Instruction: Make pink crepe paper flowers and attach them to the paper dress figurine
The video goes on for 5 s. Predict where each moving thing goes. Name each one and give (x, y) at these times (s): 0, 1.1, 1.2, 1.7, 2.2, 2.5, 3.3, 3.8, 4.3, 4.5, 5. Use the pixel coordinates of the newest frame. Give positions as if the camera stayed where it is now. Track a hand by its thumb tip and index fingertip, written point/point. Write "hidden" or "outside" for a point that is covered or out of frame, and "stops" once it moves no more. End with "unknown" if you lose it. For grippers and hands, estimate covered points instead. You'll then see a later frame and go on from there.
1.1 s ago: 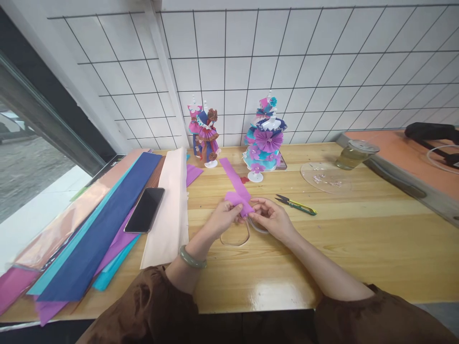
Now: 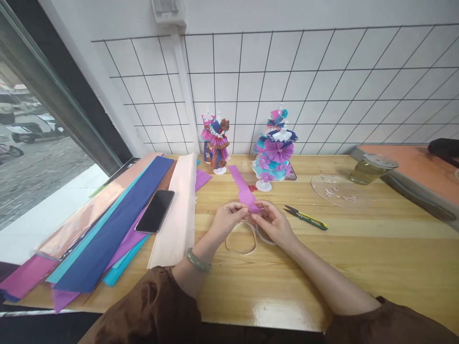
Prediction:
left hand: (250, 210)/(250, 210) (253, 213)/(251, 213) (252, 213)/(250, 213) (253, 214)/(247, 213) (253, 214)/(251, 216) (254, 215)/(250, 215) (254, 218)/(252, 205) stops

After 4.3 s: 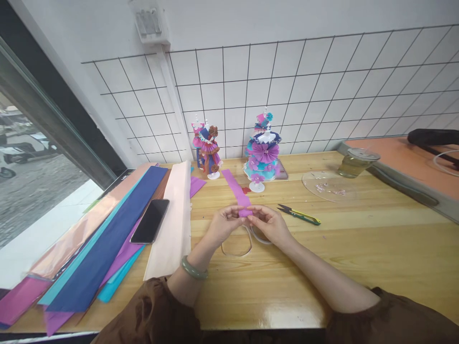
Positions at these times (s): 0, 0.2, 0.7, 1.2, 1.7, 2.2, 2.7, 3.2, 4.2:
left hand: (248, 221)/(247, 209) (248, 221)/(247, 213) (248, 219)/(247, 216) stops

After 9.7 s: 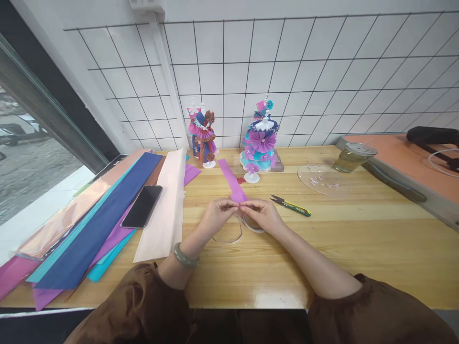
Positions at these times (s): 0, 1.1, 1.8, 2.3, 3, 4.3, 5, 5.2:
left hand: (239, 209)/(241, 208) (239, 208)/(239, 207) (241, 208)/(239, 196) (241, 209)/(240, 196) (240, 208)/(240, 206) (240, 208)/(240, 205) (241, 208)/(237, 192) (240, 208)/(239, 194)

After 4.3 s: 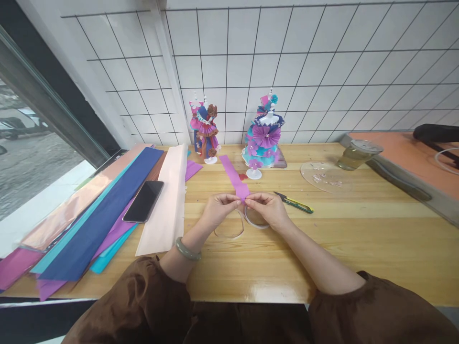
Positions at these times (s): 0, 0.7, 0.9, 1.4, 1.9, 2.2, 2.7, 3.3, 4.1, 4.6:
left hand: (242, 203)/(242, 201) (243, 203)/(239, 188) (243, 204)/(241, 189) (241, 203)/(244, 202) (243, 204)/(245, 201) (242, 203)/(244, 202) (242, 202)/(242, 200) (243, 203)/(239, 187) (242, 203)/(244, 198) (242, 203)/(244, 200)

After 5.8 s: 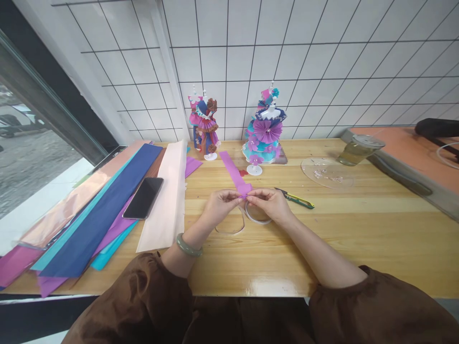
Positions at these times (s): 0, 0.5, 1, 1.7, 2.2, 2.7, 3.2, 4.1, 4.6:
left hand: (244, 200)/(244, 197) (242, 199)/(241, 198) (244, 199)/(241, 187) (246, 200)/(244, 196) (245, 200)/(244, 196) (244, 201)/(243, 198) (246, 199)/(245, 197) (245, 199)/(243, 198) (246, 201)/(240, 181)

